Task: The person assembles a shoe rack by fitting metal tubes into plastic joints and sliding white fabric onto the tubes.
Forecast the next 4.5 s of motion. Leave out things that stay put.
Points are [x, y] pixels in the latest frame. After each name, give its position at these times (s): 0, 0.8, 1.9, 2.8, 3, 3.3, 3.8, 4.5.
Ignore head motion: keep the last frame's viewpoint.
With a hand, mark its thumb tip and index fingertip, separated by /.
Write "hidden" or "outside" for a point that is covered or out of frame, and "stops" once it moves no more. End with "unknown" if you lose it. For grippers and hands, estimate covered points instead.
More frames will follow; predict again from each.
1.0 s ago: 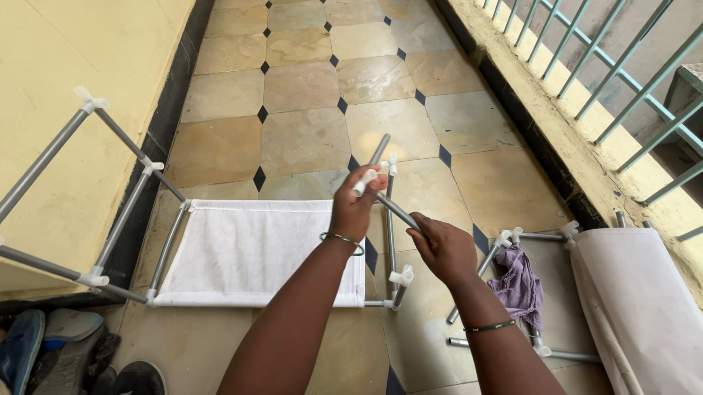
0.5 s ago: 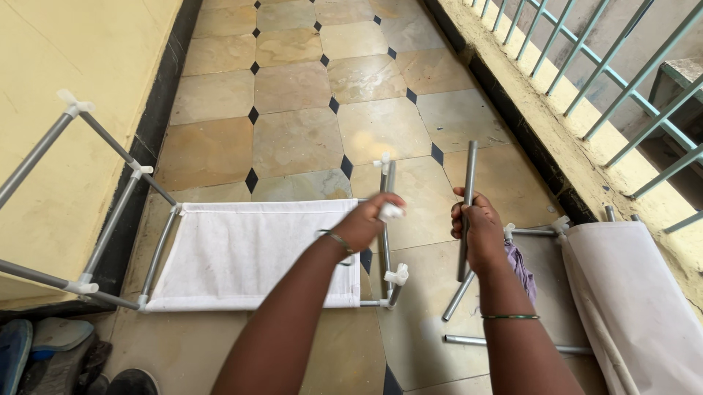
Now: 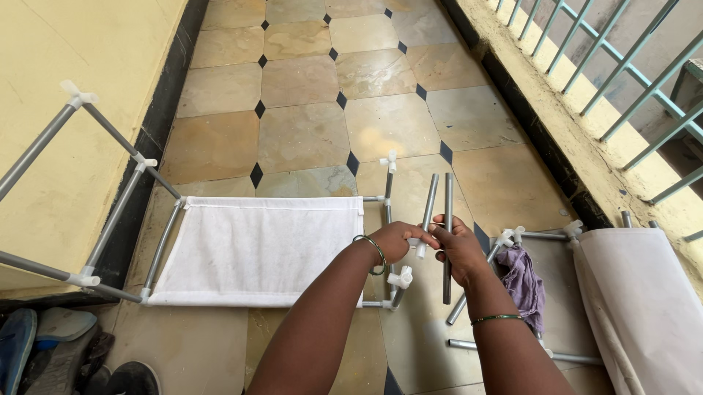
plain grey metal tube: [448, 238] [439, 249] [429, 215] [419, 213] stops
metal tube with white plastic joint: [427, 214] [428, 256] [428, 262] stops
left hand: [400, 248]/[436, 248] [414, 295]/[420, 274] [402, 290]/[409, 273] [406, 284]/[414, 269] [408, 285]/[414, 270] [411, 292]/[418, 271] [409, 285]/[415, 269] [411, 285]/[417, 268]
right hand: [433, 225]/[436, 222] [435, 266]/[440, 258] [432, 206]/[425, 198] [414, 214]/[414, 199] [415, 214]/[415, 200] [411, 217]/[406, 208] [415, 214]/[411, 205] [414, 213]/[411, 202]

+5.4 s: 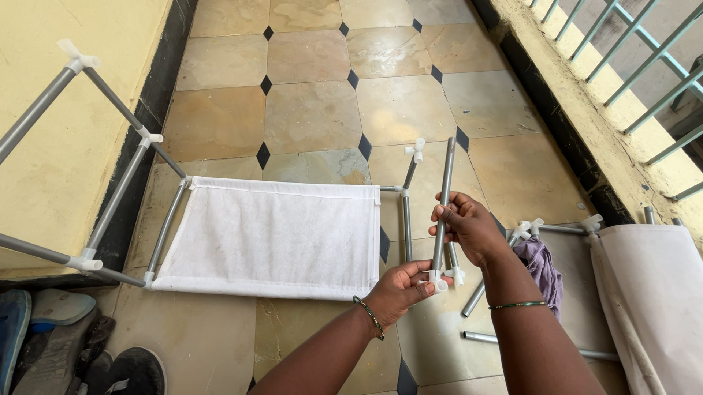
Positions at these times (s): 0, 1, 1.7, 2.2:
plain grey metal tube: [444, 204] [445, 208] [432, 215] [437, 228]
left hand: [437, 285]/[440, 267] [435, 288]/[443, 273] [436, 293]/[441, 272] [401, 206]/[403, 208]
right hand: [439, 207]/[436, 198] [437, 212]/[437, 214] [427, 222]/[426, 223] [438, 218]/[430, 229]

